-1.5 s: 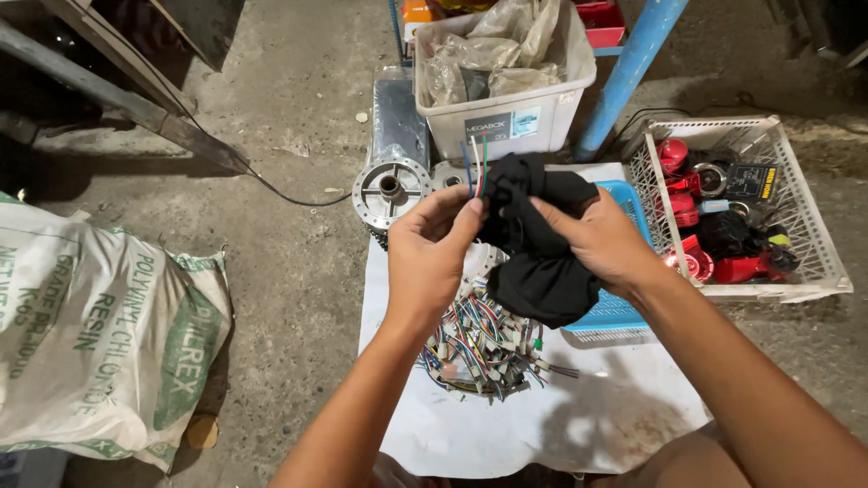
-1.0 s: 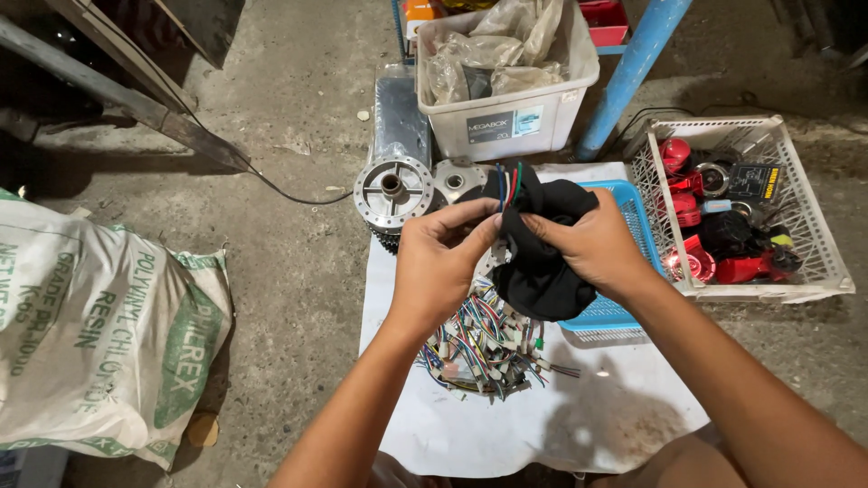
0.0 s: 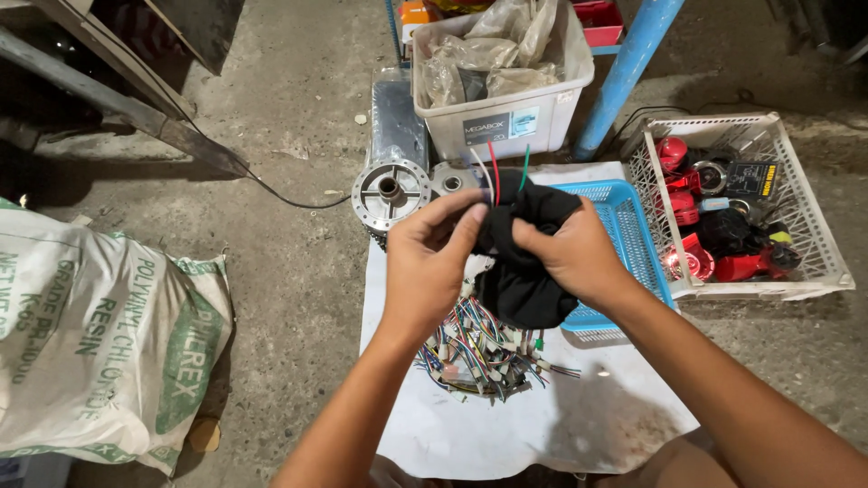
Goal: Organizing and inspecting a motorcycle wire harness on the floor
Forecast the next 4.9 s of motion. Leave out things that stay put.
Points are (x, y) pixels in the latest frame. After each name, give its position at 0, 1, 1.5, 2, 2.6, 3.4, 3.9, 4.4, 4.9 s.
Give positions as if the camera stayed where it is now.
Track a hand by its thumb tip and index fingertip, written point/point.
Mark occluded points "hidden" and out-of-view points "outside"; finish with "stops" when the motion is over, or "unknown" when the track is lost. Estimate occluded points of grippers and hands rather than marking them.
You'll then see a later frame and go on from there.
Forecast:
black cloth: (526, 258) (584, 189) (531, 244) (529, 252) (531, 248) (535, 244) (528, 257) (604, 195) (625, 245)
short multicolored wire connector: (496, 179) (511, 169) (516, 173) (535, 175) (542, 174) (523, 180) (542, 174) (520, 183) (592, 155)
left hand: (486, 214)/(488, 195) (490, 227)/(489, 221) (490, 234)/(487, 222) (501, 233)/(495, 227) (511, 236)/(500, 231) (498, 229)/(485, 227) (509, 235)/(495, 228) (513, 236)/(497, 230) (595, 214)/(583, 209)
right hand: (501, 226)/(507, 216) (615, 150)/(601, 136) (506, 214)/(517, 208) (523, 215)/(521, 212) (535, 209)/(530, 200) (532, 200)/(539, 186) (512, 225)/(512, 206) (626, 151)/(629, 148) (604, 199)/(610, 194)

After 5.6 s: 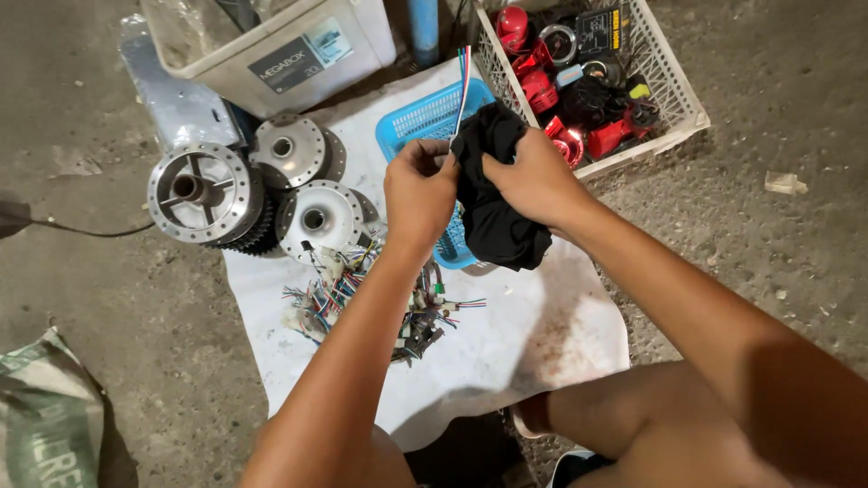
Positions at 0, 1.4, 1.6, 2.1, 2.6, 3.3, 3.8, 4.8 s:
black cloth: (496, 190) (355, 261) (347, 299) (363, 310) (367, 293) (325, 240) (321, 200) (344, 251)
short multicolored wire connector: (461, 98) (468, 202) stops
long multicolored wire connector: hidden hidden hidden hidden hidden hidden (274, 180) (238, 146)
left hand: (451, 159)/(455, 154) (318, 238)/(312, 231) (304, 298)/(308, 297) (310, 297)/(319, 293) (360, 295)/(345, 295) (289, 214)/(287, 212) (304, 257)/(300, 268) (252, 230)/(259, 225)
right hand: (473, 160)/(473, 149) (311, 239)/(322, 233) (316, 285)/(336, 282) (343, 303)/(355, 295) (354, 294)/(364, 285) (324, 252)/(338, 252) (313, 215)/(305, 208) (311, 178)/(328, 181)

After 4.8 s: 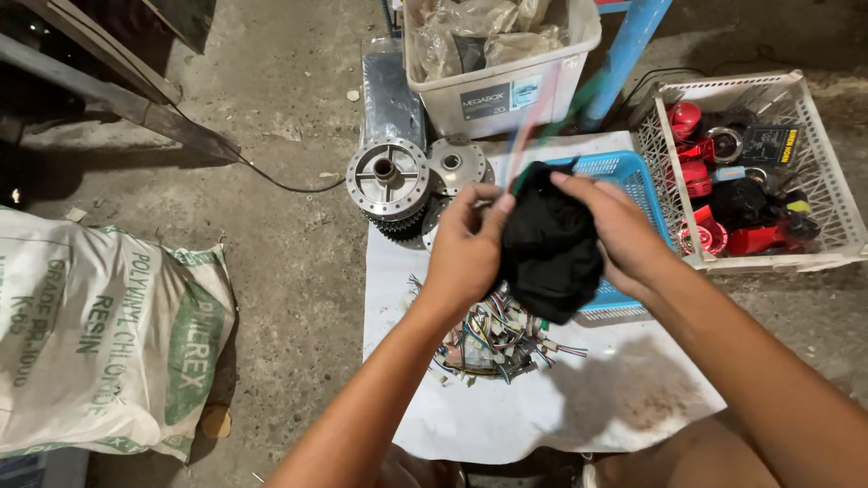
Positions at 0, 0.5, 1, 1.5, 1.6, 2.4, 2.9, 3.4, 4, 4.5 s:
black cloth: (551, 244) (538, 211) (538, 237) (548, 236) (557, 223) (577, 199) (658, 140) (536, 255) (608, 183) (518, 266)
long multicolored wire connector: (533, 136) (517, 125) (598, 150) (598, 136) (604, 127) (546, 187) (554, 163) (549, 154) (471, 170) (439, 154)
left hand: (509, 200)/(511, 198) (490, 185)/(490, 177) (526, 213)/(525, 202) (533, 213)/(526, 208) (537, 208)/(529, 202) (534, 219)/(529, 197) (518, 220)/(522, 216) (517, 214)/(511, 206) (489, 193)/(485, 174) (486, 188)/(478, 177)
right hand: (559, 177)/(557, 185) (557, 169)/(547, 164) (530, 213)/(534, 199) (534, 195)/(538, 193) (544, 173)/(547, 174) (581, 160)/(574, 159) (719, 84)/(703, 98) (532, 197)/(526, 234) (711, 90)/(648, 152) (501, 226)/(490, 215)

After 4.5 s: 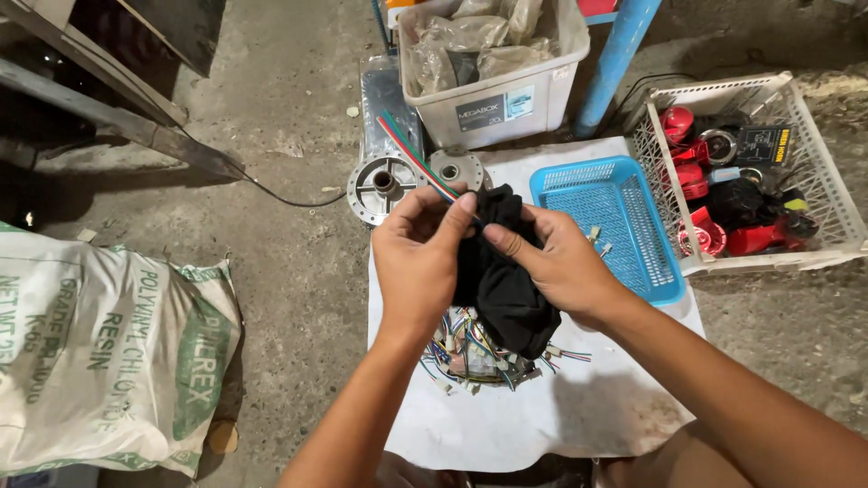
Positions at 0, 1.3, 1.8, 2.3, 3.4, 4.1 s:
black cloth: (507, 274) (508, 277) (503, 280) (527, 260) (503, 279) (509, 269)
long multicolored wire connector: (426, 169) (420, 170) (412, 177) (356, 179) (400, 189) (414, 193)
left hand: (472, 201)/(464, 190) (463, 199)/(457, 191) (454, 200)/(448, 189) (386, 182)/(383, 175) (432, 200)/(432, 192) (454, 210)/(462, 189)
right hand: (488, 236)/(478, 226) (493, 251)/(485, 234) (488, 251)/(481, 232) (530, 231)/(522, 212) (491, 250)/(491, 240) (490, 248)/(493, 228)

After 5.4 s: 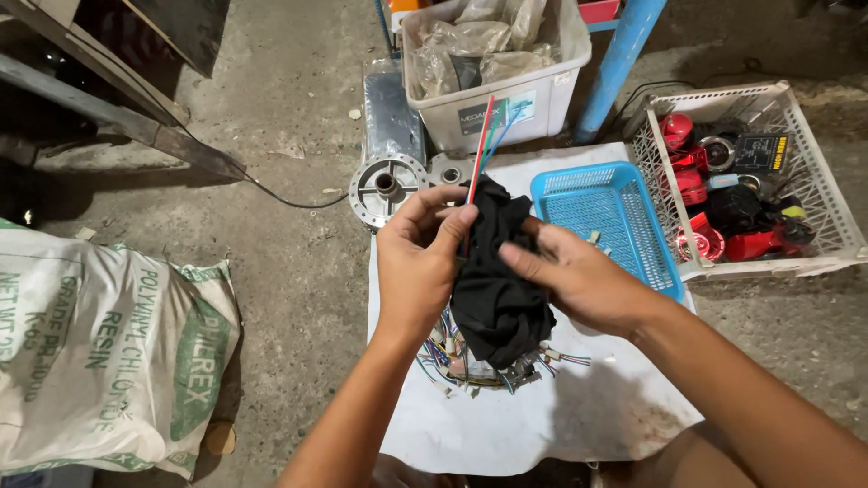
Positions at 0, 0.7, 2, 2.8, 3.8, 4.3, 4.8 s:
black cloth: (499, 274) (526, 267) (523, 281) (526, 260) (523, 253) (523, 258) (569, 210)
long multicolored wire connector: (479, 165) (531, 180) (507, 163) (543, 155) (564, 147) (550, 150) (563, 170)
left hand: (478, 210)/(469, 191) (507, 229)/(502, 195) (486, 214)/(476, 182) (480, 215)/(472, 211) (496, 247)/(498, 230) (499, 246)/(502, 241) (516, 255)/(507, 253)
right hand: (500, 254)/(491, 247) (511, 222)/(510, 228) (510, 247)/(511, 242) (524, 235)/(523, 227) (528, 228)/(524, 210) (524, 237)/(517, 215) (582, 169)/(586, 159)

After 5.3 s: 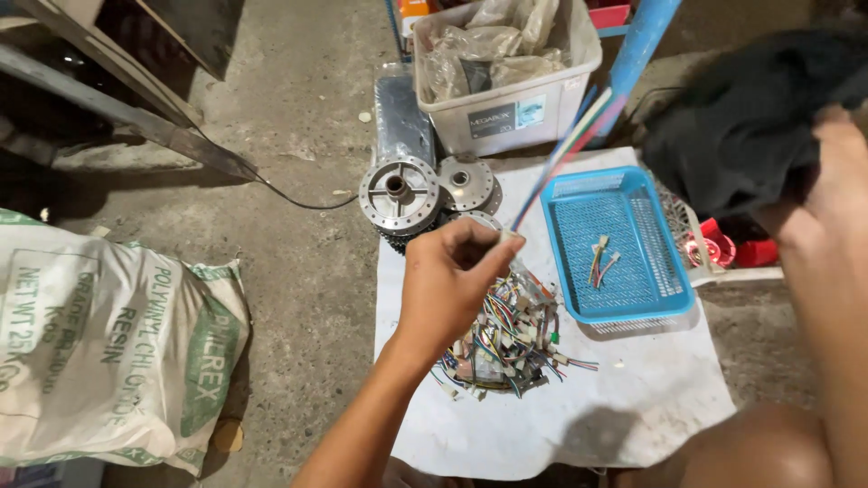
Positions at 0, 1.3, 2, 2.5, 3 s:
black cloth: (746, 125) (694, 159) (623, 217) (641, 216) (643, 220)
long multicolored wire connector: (556, 160) (543, 179) hidden hidden hidden
left hand: (516, 245)/(504, 259) (517, 246)/(504, 246) (597, 200)/(593, 203) (605, 198)/(591, 199) (590, 193)/(582, 204)
right hand: (772, 116)/(765, 74) (734, 154)/(729, 139) (627, 205)/(622, 197) (649, 215)/(652, 215) (651, 223)/(655, 224)

